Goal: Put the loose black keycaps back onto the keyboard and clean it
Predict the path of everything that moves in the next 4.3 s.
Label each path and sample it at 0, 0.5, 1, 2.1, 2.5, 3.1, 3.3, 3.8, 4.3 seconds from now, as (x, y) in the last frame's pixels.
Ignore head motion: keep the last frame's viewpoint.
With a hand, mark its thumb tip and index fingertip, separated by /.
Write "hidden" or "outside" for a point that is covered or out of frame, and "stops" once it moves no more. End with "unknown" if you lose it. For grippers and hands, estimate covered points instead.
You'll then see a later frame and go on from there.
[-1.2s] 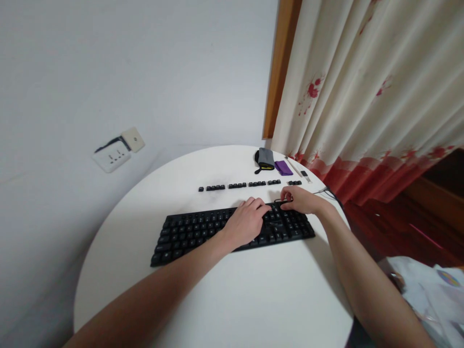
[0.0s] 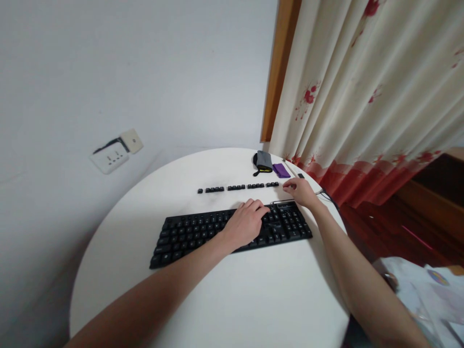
black keycap: (285, 187) (286, 205) (285, 209) (284, 208) (284, 208) (284, 208) hidden hidden hidden
black keycap: (293, 185) (293, 185) (293, 185) (293, 185) (289, 198) (292, 208) stops
right hand: (284, 189)/(283, 188) (289, 207)/(285, 206) (289, 212)/(285, 210) (295, 186)/(292, 182) (290, 200)/(288, 199) (295, 212)/(292, 209) (292, 208)/(292, 209) (292, 209)/(293, 204) (298, 189)/(293, 184)

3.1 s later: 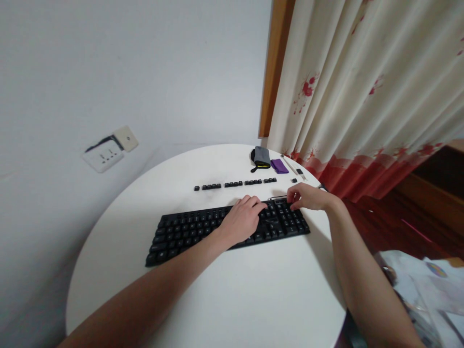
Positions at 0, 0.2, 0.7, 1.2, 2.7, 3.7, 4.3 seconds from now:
black keyboard: (230, 228) (230, 228) (230, 228) (230, 228) (230, 228) (230, 228) (243, 227)
black keycap: (294, 181) (294, 181) (294, 181) (295, 181) (294, 202) (291, 201) hidden
left hand: (256, 213)/(268, 208) (256, 213)/(268, 208) (256, 214)/(268, 208) (256, 213)/(268, 208) (256, 213)/(268, 208) (233, 189)/(239, 186) (174, 240)/(175, 230)
right hand: (292, 208)/(290, 204) (290, 204)/(290, 205) (289, 205)/(290, 200) (296, 184)/(291, 180) (294, 205)/(294, 204) (293, 172)/(294, 179) (278, 176)/(279, 185)

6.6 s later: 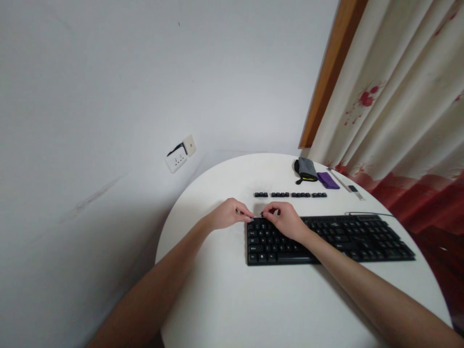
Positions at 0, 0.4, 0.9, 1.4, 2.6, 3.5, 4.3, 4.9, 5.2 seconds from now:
black keycap: (257, 194) (257, 194) (257, 194) (257, 194) (257, 194) (255, 193) (269, 215) (267, 218) (267, 218)
black keycap: (261, 194) (261, 194) (261, 194) (261, 194) (261, 194) (261, 193) (274, 214) (273, 217) (273, 218)
left hand: (252, 221)/(255, 218) (253, 220)/(257, 223) (254, 219)/(257, 226) (247, 223)/(256, 228) (246, 207)/(255, 207) (256, 194)/(256, 193) (271, 217)/(270, 218) (270, 219)/(268, 218) (269, 221)/(267, 219)
right hand: (265, 213)/(263, 216) (265, 214)/(263, 216) (265, 215)/(263, 217) (266, 215)/(264, 218) (265, 219)/(266, 227) (262, 194)/(261, 193) (278, 214)/(274, 215) (276, 219)/(275, 221) (277, 220)/(276, 221)

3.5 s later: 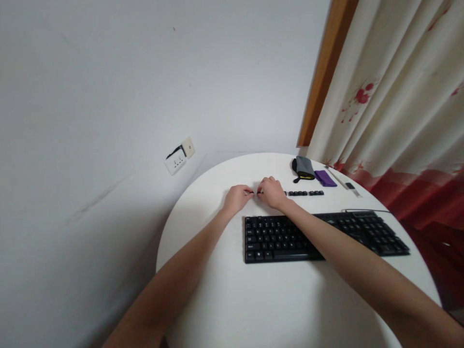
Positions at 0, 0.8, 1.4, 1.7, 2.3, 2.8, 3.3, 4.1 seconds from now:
black keycap: (253, 193) (266, 214) (265, 217) stops
black keycap: (259, 193) (271, 213) (270, 217) stops
left hand: (253, 194)/(254, 193) (268, 216)/(267, 217) (267, 218)/(265, 218) (266, 220)/(264, 218) (258, 218)/(266, 222) (259, 214)/(267, 221) (257, 197)/(260, 189) (261, 199)/(264, 196)
right hand: (259, 194)/(259, 193) (275, 214)/(270, 214) (273, 218)/(272, 220) (274, 219)/(272, 221) (281, 219)/(272, 223) (282, 218)/(271, 222) (285, 198)/(280, 196) (275, 196)/(273, 195)

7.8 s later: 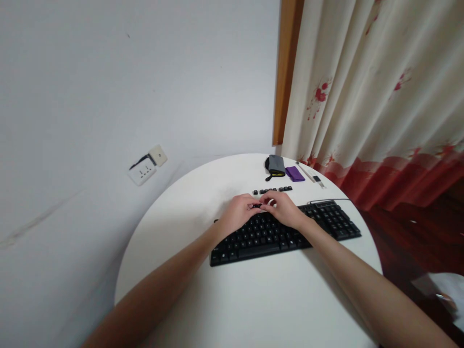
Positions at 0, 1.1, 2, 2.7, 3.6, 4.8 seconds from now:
black keycap: (256, 205) (260, 211) (260, 214) (259, 215) hidden hidden
black keycap: (261, 204) (266, 208) (263, 212) (264, 214) hidden hidden
black keycap: (255, 192) (255, 192) (255, 192) (255, 192) (255, 192) (272, 208)
black keycap: (262, 191) (262, 191) (262, 191) (262, 191) (262, 191) (277, 204)
left hand: (263, 209)/(265, 206) (261, 211)/(262, 214) (261, 217)/(263, 217) (261, 217)/(263, 219) (260, 195)/(259, 187) (274, 214)/(273, 208)
right hand: (261, 206)/(259, 205) (268, 206)/(267, 208) (266, 213)/(265, 214) (266, 214)/(267, 217) (290, 181)/(288, 188) (277, 204)/(277, 204)

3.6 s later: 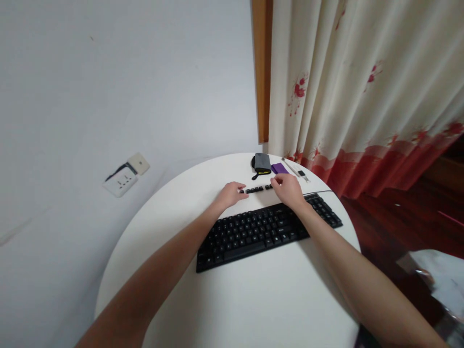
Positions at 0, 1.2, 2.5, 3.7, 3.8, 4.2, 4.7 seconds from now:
black keyboard: (273, 228) (273, 228) (273, 228) (273, 228) (271, 227) (256, 229) (258, 230)
black keycap: (242, 191) (258, 207) (259, 211) hidden hidden hidden hidden
black keycap: (248, 190) (264, 203) (264, 209) hidden hidden hidden hidden
left hand: (247, 195)/(246, 187) (260, 213)/(259, 207) (261, 212)/(261, 212) (267, 240)/(264, 208) (269, 256)/(268, 210) (246, 263)/(262, 213) (259, 192)/(256, 185)
right hand: (273, 179)/(272, 186) (262, 203)/(263, 203) (264, 211)/(264, 209) (266, 197)/(266, 200) (271, 185)/(269, 189) (280, 178)/(277, 181) (284, 176)/(280, 180)

